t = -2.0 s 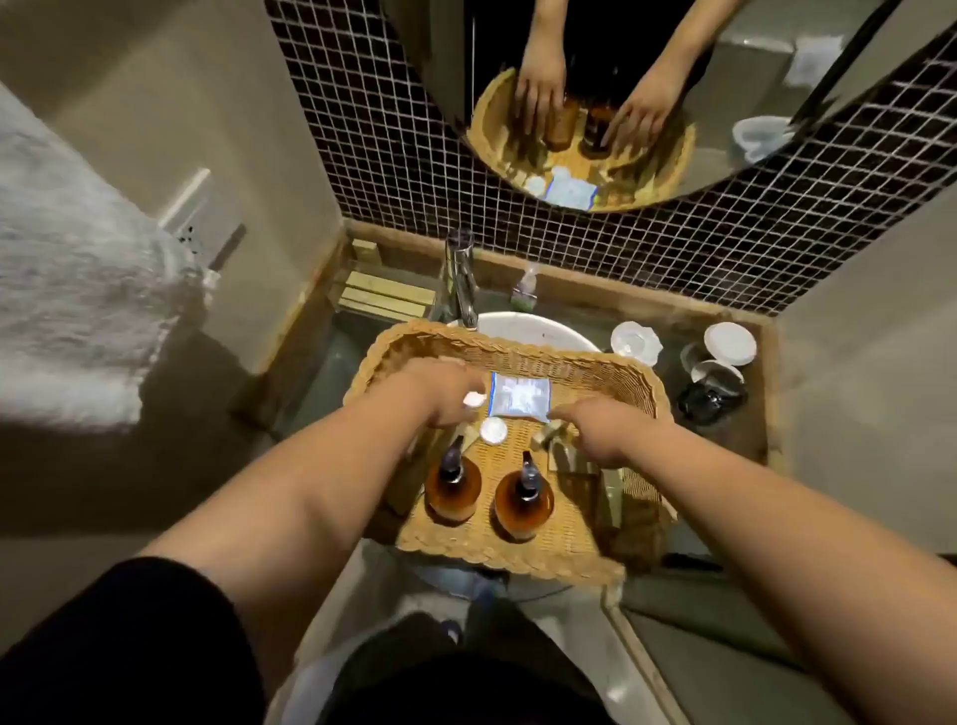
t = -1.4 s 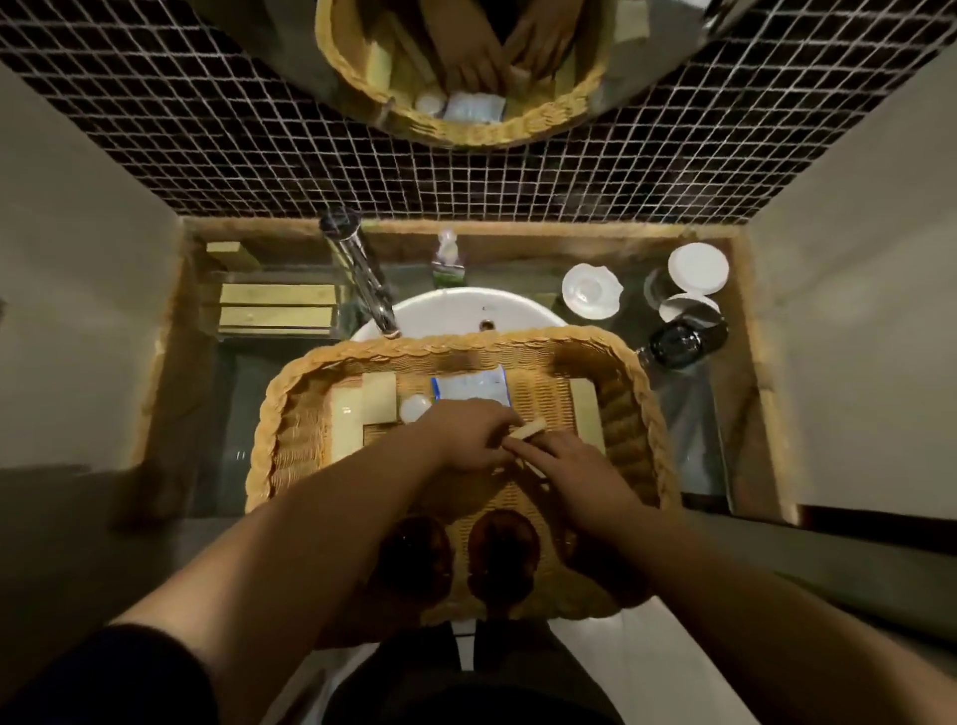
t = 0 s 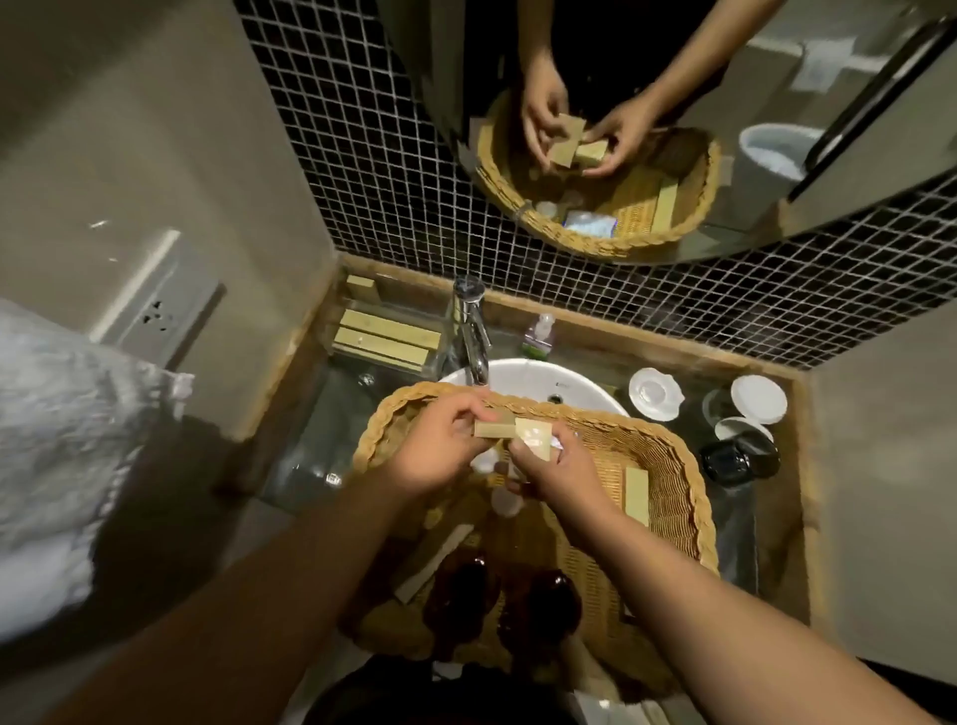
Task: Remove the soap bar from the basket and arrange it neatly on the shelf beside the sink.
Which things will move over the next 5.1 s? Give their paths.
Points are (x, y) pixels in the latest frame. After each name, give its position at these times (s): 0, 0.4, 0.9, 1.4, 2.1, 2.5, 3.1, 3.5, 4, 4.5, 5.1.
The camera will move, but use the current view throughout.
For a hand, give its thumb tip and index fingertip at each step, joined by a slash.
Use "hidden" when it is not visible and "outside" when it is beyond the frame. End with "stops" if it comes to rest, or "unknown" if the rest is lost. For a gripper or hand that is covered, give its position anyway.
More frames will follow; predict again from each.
small beige soap box: (493, 429) (441, 397) (401, 378) (372, 291) hidden hidden hidden hidden hidden hidden (356, 290)
small beige soap box: (534, 438) (485, 399) (440, 351) (403, 269) hidden hidden hidden hidden hidden hidden (384, 290)
left hand: (493, 442)/(495, 426) (420, 418)/(445, 403) (404, 376)/(411, 345) (367, 305)/(374, 280) (349, 283)/(355, 262) (348, 287)/(348, 262) (354, 304)/(359, 279) (356, 348)/(360, 302) (364, 344)/(363, 297) (364, 331)/(353, 292) (430, 386)/(436, 357)
right hand: (510, 443)/(525, 429) (454, 410)/(471, 388) (408, 363)/(418, 348) (386, 257)/(387, 272) (395, 309)/(386, 264) (391, 310)/(386, 276) (386, 351)/(380, 303) (387, 349)/(394, 316) (368, 340)/(381, 315) (376, 326)/(383, 294) (439, 408)/(430, 362)

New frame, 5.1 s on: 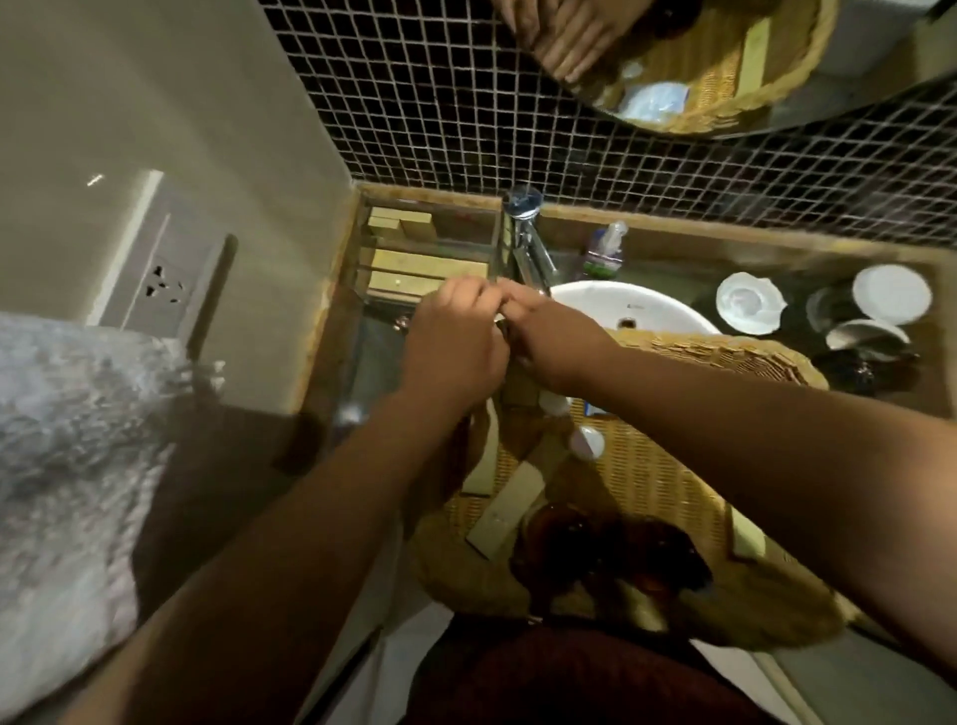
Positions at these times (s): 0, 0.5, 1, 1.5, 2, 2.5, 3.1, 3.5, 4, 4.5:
small beige soap box: (521, 382) (521, 382) (566, 390) (549, 413) (517, 324) (411, 243) hidden hidden hidden hidden
left hand: (495, 329)/(497, 293) (544, 418)/(533, 367) (560, 419)/(567, 391) (559, 433)/(550, 382) (501, 321)/(514, 303) (407, 238)/(395, 219) (413, 259)/(407, 206) (418, 286)/(412, 254) (414, 277)/(402, 221) (405, 275)/(400, 225)
right hand: (505, 353)/(488, 300) (568, 441)/(556, 391) (595, 420)/(593, 369) (568, 430)/(559, 398) (535, 322)/(536, 310) (428, 252)/(423, 229) (438, 239)/(440, 227) (414, 272)/(421, 227) (412, 276)/(422, 220) (408, 281)/(408, 215)

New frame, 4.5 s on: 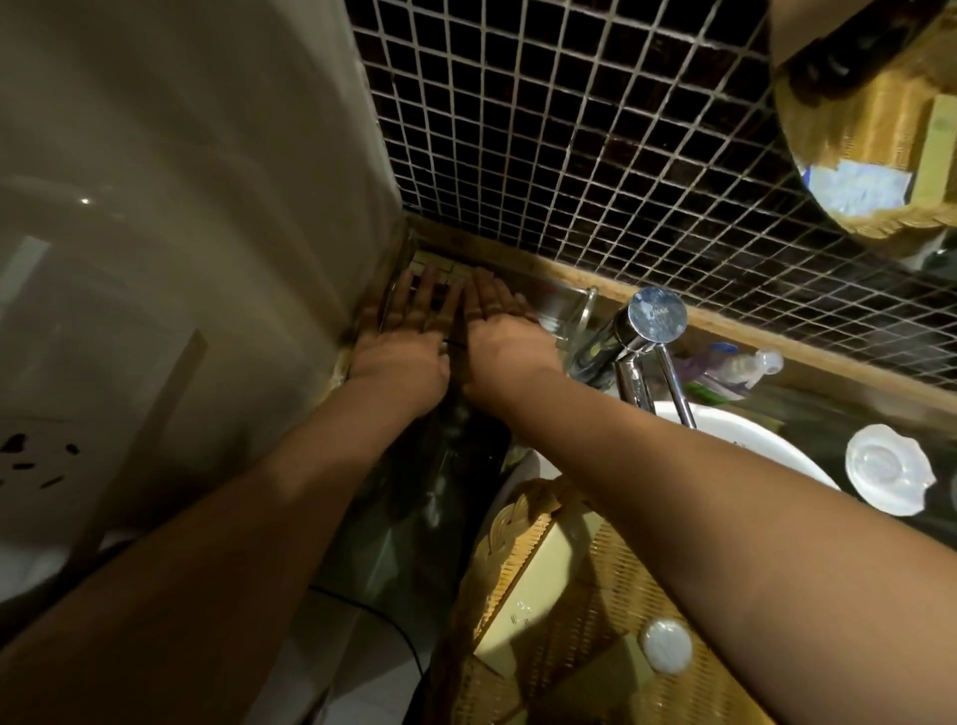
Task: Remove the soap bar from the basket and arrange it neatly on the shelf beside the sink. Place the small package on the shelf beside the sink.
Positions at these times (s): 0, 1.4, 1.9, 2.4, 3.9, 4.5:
round white wrapped soap: (667, 646) (667, 646) (667, 646) (677, 654) (931, 557) outside
left hand: (446, 346)/(452, 280) (599, 426)/(595, 339) (689, 657)/(681, 589) (700, 688)/(691, 639) outside outside
right hand: (453, 362)/(468, 273) (625, 442)/(646, 334) (723, 627)/(735, 540) (717, 668)/(718, 601) outside outside

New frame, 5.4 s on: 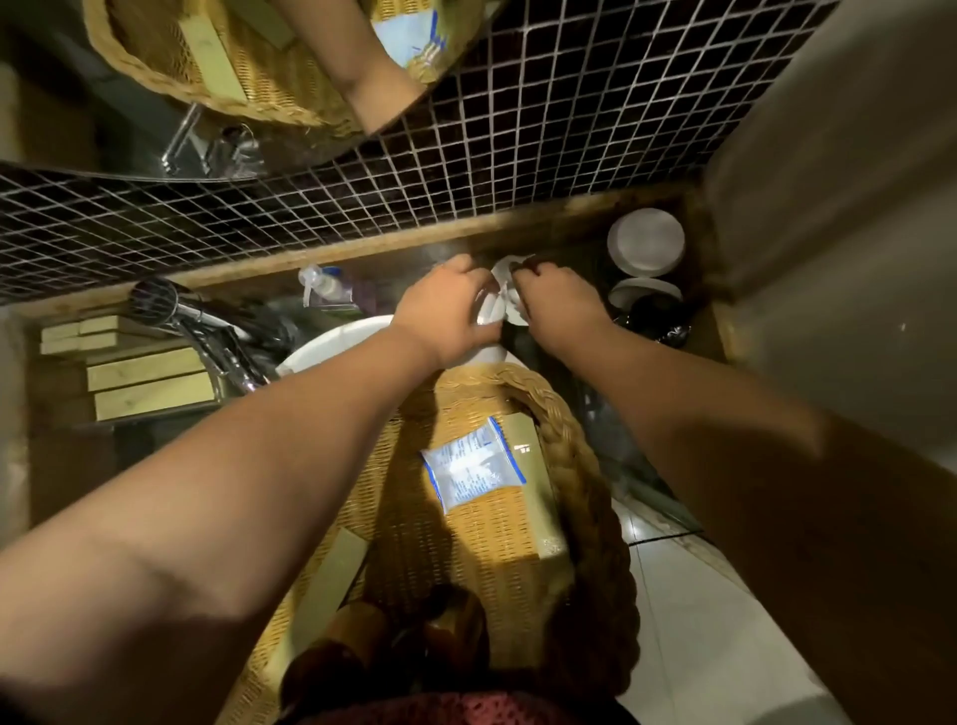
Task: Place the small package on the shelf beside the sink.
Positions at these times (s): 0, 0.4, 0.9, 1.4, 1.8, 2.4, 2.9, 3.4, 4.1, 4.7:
round white wrapped soap: (489, 308) (494, 315) (483, 313) (498, 300) (536, 293) hidden hidden (521, 289) stops
left hand: (506, 329)/(494, 289) (511, 335)/(497, 297) (497, 333)/(491, 294) (507, 316)/(505, 281) (529, 307)/(540, 272) (520, 300)/(530, 273) (480, 328)/(534, 297) (483, 359)/(499, 302) (328, 539)/(351, 452) (351, 588)/(364, 522)
right hand: (532, 317)/(519, 274) (529, 322)/(514, 278) (519, 337)/(523, 286) (542, 337)/(538, 283) (575, 413)/(568, 352) (557, 444)/(568, 389) (558, 442)/(577, 377) (595, 375)/(602, 310) (415, 565)/(442, 464) (495, 520)/(456, 459)

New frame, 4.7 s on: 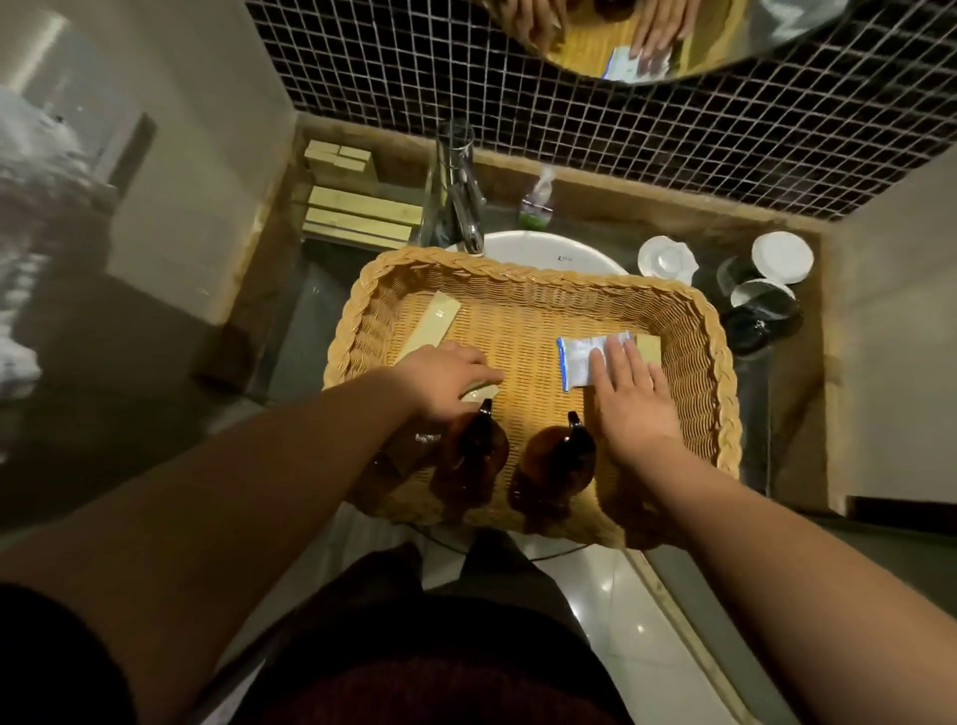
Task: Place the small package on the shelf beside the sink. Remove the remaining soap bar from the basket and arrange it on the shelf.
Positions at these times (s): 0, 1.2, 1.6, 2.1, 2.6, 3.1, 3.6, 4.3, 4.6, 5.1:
blue and white packet: (592, 362) (417, 220) (387, 180) (384, 153) (388, 147) (388, 164) (396, 167) stops
long beige box: hidden (414, 347) (414, 347) (414, 347) (414, 347) (414, 347) (414, 347) (414, 347) (414, 347) (438, 333)
long beige box: (444, 422) (444, 422) (444, 422) (444, 422) (444, 422) (444, 422) (444, 422) (444, 422) (444, 422) (506, 364)
left hand: (486, 407)/(505, 368) (402, 175)/(399, 167) (373, 133)/(347, 116) (364, 131)/(351, 129) (363, 151)/(364, 138) (368, 187)/(370, 155) (371, 217)/(377, 157) (427, 303)/(442, 255) (443, 373)/(438, 320) (462, 354)/(469, 306)
right hand: (610, 405)/(602, 343) (436, 194)/(433, 170) (406, 157)/(400, 147) (408, 216)/(387, 125) (399, 214)/(399, 126) (411, 220)/(402, 162) (406, 220)/(398, 154) (464, 326)/(432, 273) (489, 398)/(455, 369) (556, 368)/(539, 338)

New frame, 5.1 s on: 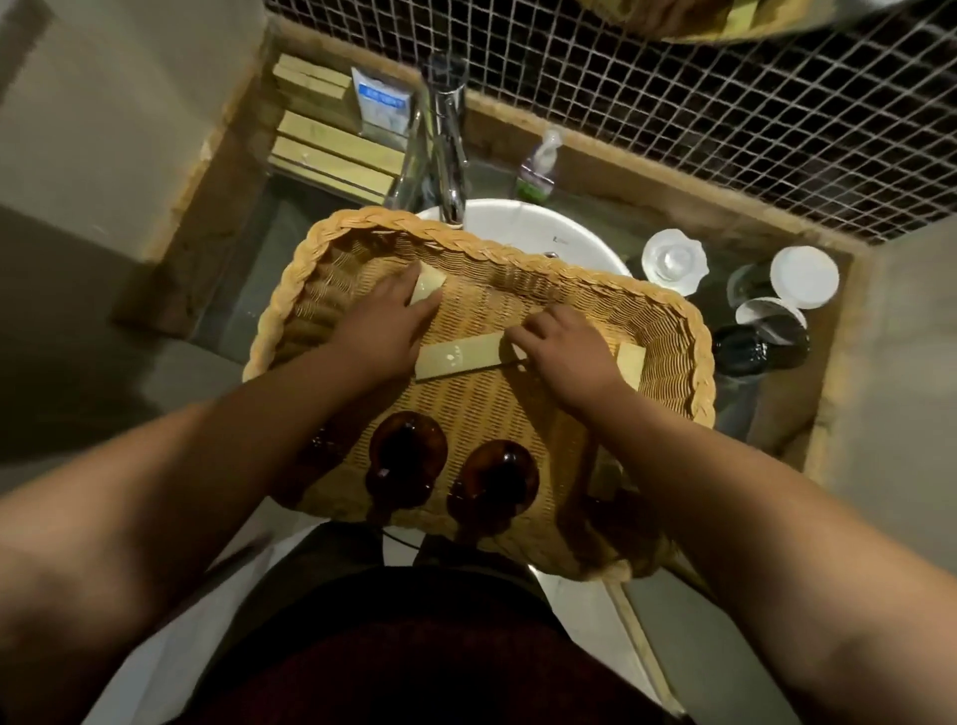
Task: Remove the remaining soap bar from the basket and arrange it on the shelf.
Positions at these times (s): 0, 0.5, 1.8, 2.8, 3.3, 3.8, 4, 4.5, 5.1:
long beige box: (401, 309) (412, 326) (335, 152) (323, 112) (323, 108) (309, 102) (309, 102) (309, 102) hidden
long beige box: (474, 353) (523, 370) (531, 223) (519, 185) (491, 178) (497, 177) (500, 178) (363, 108) (314, 137)
left hand: (425, 337)/(442, 283) (449, 349)/(472, 322) (342, 212)/(417, 148) (301, 163)/(370, 143) (304, 166)/(369, 139) (313, 226)/(356, 159) (316, 237)/(355, 165) (314, 263)/(341, 199) (300, 281)/(302, 227)
right hand: (527, 367)/(514, 331) (531, 385)/(508, 347) (524, 261)/(528, 201) (525, 258)/(507, 136) (500, 248)/(474, 134) (512, 258)/(482, 140) (518, 253)/(487, 139) (386, 163)/(339, 66) (330, 167)/(294, 128)

